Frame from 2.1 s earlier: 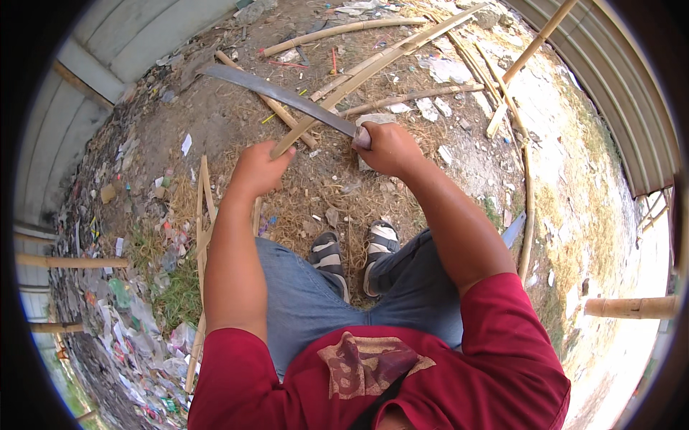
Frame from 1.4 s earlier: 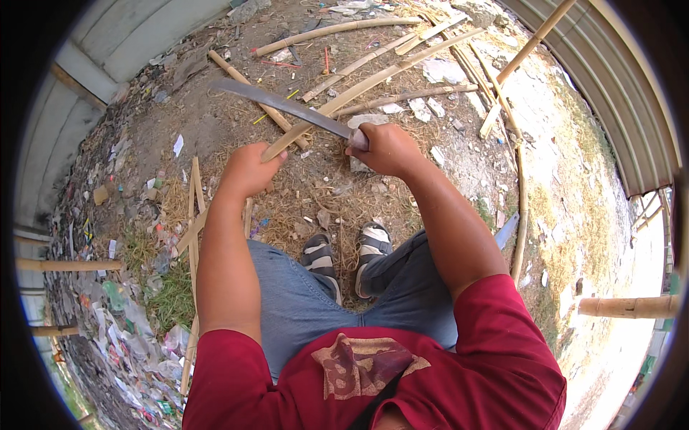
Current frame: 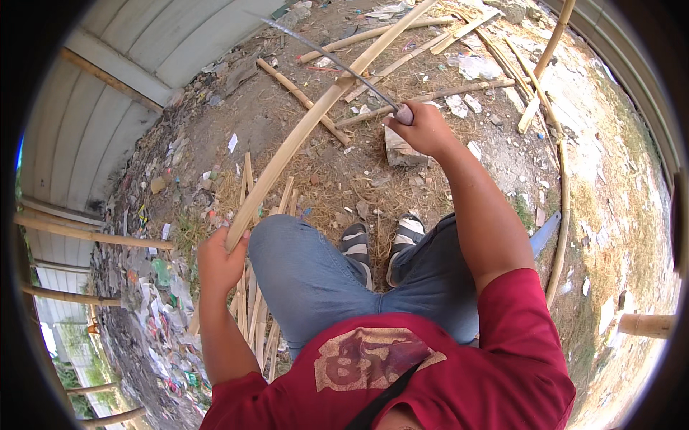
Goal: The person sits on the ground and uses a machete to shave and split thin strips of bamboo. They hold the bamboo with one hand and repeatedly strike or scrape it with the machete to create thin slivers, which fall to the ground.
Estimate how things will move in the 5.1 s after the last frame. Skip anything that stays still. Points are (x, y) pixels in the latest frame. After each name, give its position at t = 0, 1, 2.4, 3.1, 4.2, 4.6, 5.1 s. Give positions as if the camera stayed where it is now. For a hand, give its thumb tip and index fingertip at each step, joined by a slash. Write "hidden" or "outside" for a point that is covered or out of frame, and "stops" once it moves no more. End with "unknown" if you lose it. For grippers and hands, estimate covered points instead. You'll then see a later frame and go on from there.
machete: (350, 71) (301, 104) (297, 107) (295, 111) (297, 118) (289, 126) (313, 115)
long shaved bamboo strip: (312, 118) (280, 91) (274, 94) (322, 111) (331, 116) (337, 118) (331, 120)
left hand: (248, 232)/(238, 240) (273, 120)/(259, 120) (263, 127)/(252, 128) (299, 151)/(287, 154) (308, 159)/(294, 163) (310, 158)/(297, 163) (302, 165)/(287, 172)
right hand: (383, 127)/(397, 121) (397, 121)/(396, 107) (390, 128)/(390, 118) (369, 139)/(382, 130) (368, 148)/(367, 140) (370, 142)/(372, 135) (379, 139)/(380, 132)

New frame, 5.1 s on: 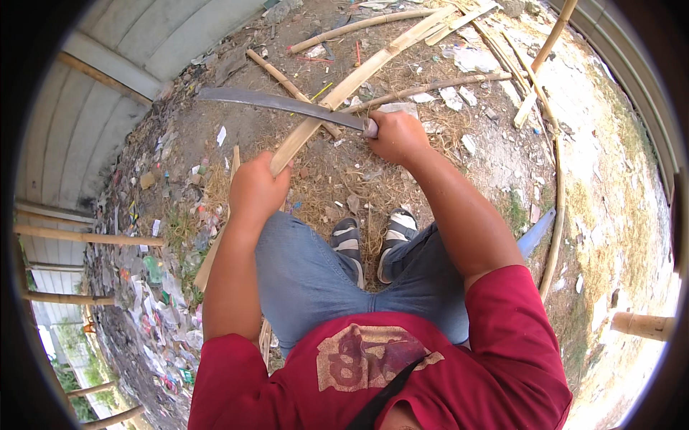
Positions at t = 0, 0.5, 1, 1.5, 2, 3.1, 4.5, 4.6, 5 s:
machete: (301, 107) (387, 51) (334, 75) (304, 127) (277, 159) (288, 160) (291, 101) (267, 146) (283, 116)
long shaved bamboo strip: (320, 113) (312, 126) (312, 130) (320, 151) (294, 139) (299, 142) (307, 142) stops
left hand: (289, 161)/(273, 168) (262, 197)/(251, 201) (265, 217)/(260, 222) (254, 235)/(244, 240) (244, 254)/(241, 261) (237, 253)/(225, 257) (276, 211)/(251, 214) (277, 211)/(252, 214) (280, 218)/(256, 219)
right hand: (371, 132)/(372, 125) (402, 104)/(409, 106) (380, 125)/(386, 119) (371, 151)/(386, 137) (361, 161)/(368, 146) (368, 151)/(375, 138) (355, 143)/(363, 134) (358, 148)/(363, 137) (361, 143)/(368, 134)

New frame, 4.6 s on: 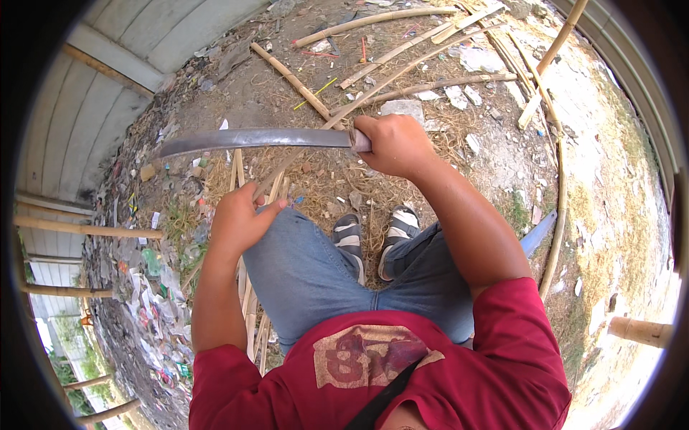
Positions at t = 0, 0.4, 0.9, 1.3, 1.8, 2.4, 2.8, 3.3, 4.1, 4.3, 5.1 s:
machete: (274, 138) (292, 108) (283, 128) (377, 56) (351, 52) (364, 58) (334, 87) (422, 47) (359, 56) (294, 132) (278, 119)
long shaved bamboo strip: (320, 130) (319, 132) (301, 124) (325, 149) (290, 121) (296, 132) (298, 131) (303, 153) (314, 131) (307, 120) (327, 113)
left hand: (282, 204)/(256, 206) (285, 211)/(261, 211) (274, 216)/(253, 218) (267, 237)/(245, 234) (256, 237)/(234, 239) (231, 229)/(213, 235) (233, 229)/(217, 232) (214, 240)/(202, 245) (239, 254)/(220, 254) (255, 231)/(234, 229) (299, 183)/(277, 178)
right hand: (367, 143)/(372, 132) (370, 138)/(378, 129) (361, 150)/(363, 141) (397, 117)/(405, 112) (394, 112)/(404, 108) (396, 119)/(407, 116) (388, 129)/(398, 124) (417, 98)/(430, 102) (396, 116)/(412, 109) (365, 151)/(381, 135) (364, 125)/(369, 121)

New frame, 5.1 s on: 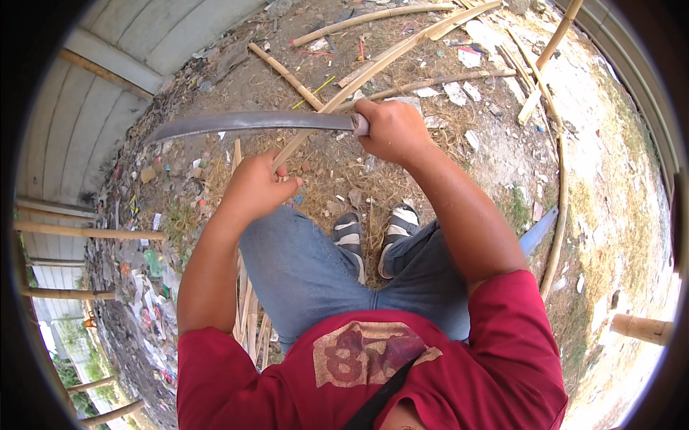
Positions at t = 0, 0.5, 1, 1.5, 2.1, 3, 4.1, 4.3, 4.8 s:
machete: (274, 119) (298, 97) (322, 83) (354, 60) (414, 44) (386, 36) (402, 27) (388, 17) (376, 9)
long shaved bamboo strip: (323, 113) (314, 114) (308, 111) (314, 117) (318, 134) (211, 110) (226, 177) (246, 246) (242, 243)
left hand: (296, 183)/(274, 179) (279, 200)/(256, 196) (257, 231)/(235, 223) (254, 243)/(235, 233) (244, 268)/(222, 260) (161, 103)/(198, 130) (233, 246)/(232, 260) (255, 291)/(252, 303) (271, 314)/(253, 313)
right hand: (361, 124)/(366, 120) (373, 121)/(377, 114) (393, 113)/(397, 106) (396, 107)/(405, 102) (418, 93)/(432, 93) (403, 93)/(421, 91) (411, 81)/(429, 87) (394, 70)/(412, 79) (371, 47)/(390, 56)

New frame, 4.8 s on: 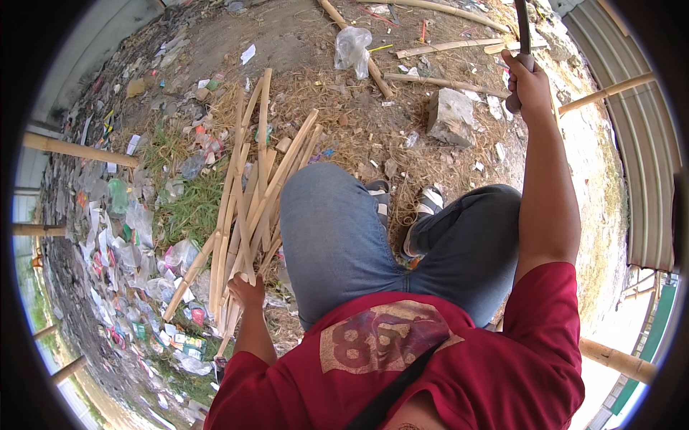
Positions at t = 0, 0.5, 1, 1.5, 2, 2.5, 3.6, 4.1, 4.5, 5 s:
machete: (524, 32) (488, 75) (486, 106) (487, 98) (473, 91) (468, 86) (440, 60) (484, 86) (494, 102) (493, 103)
long shaved bamboo strip: (238, 188) (237, 181) (235, 195) (233, 149) stops
left hand: (260, 277)/(238, 274) (270, 277)/(254, 265) (309, 248)/(298, 236) (329, 248)/(323, 236) (330, 246)/(326, 234) (327, 242)/(324, 230) (304, 248)/(302, 237) (348, 95)/(344, 90) (406, 65)/(397, 68) (406, 61)/(399, 65)
right hand: (503, 54)/(509, 68) (475, 98)/(480, 109) (491, 138)/(498, 145) (492, 131)/(495, 137) (481, 122)/(484, 129) (467, 108)/(471, 117) (467, 69)/(467, 69) (500, 107)/(507, 110) (508, 123)/(513, 128) (507, 127)/(512, 131)

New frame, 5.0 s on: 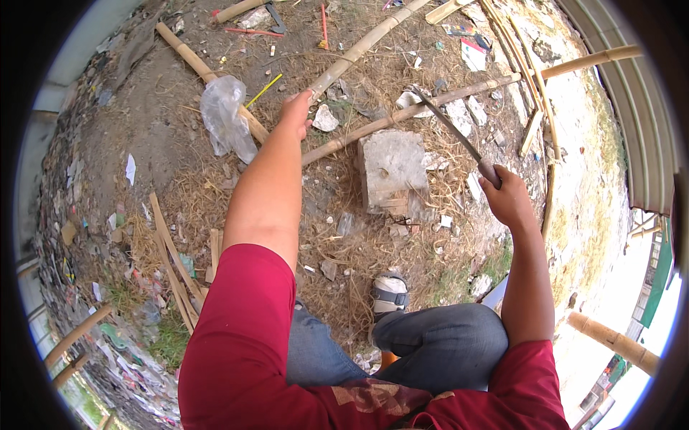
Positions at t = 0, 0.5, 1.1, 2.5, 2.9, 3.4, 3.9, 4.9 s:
machete: (459, 134) (459, 141) (478, 113) (341, 260) (225, 305) (244, 290) (238, 292) (223, 304)
split bamboo slat: (366, 43) (362, 22) hidden outside (168, 423) (163, 410) (174, 416) (169, 406)
left hand: (311, 89)/(307, 94) (268, 73)/(265, 64) unknown
right hand: (483, 179)/(491, 175) (477, 181)/(486, 176) (500, 168)/(507, 160) (401, 303)/(411, 263) (292, 356)/(298, 326) (308, 341)/(315, 323) (308, 339)/(314, 322) (301, 343)/(300, 326)

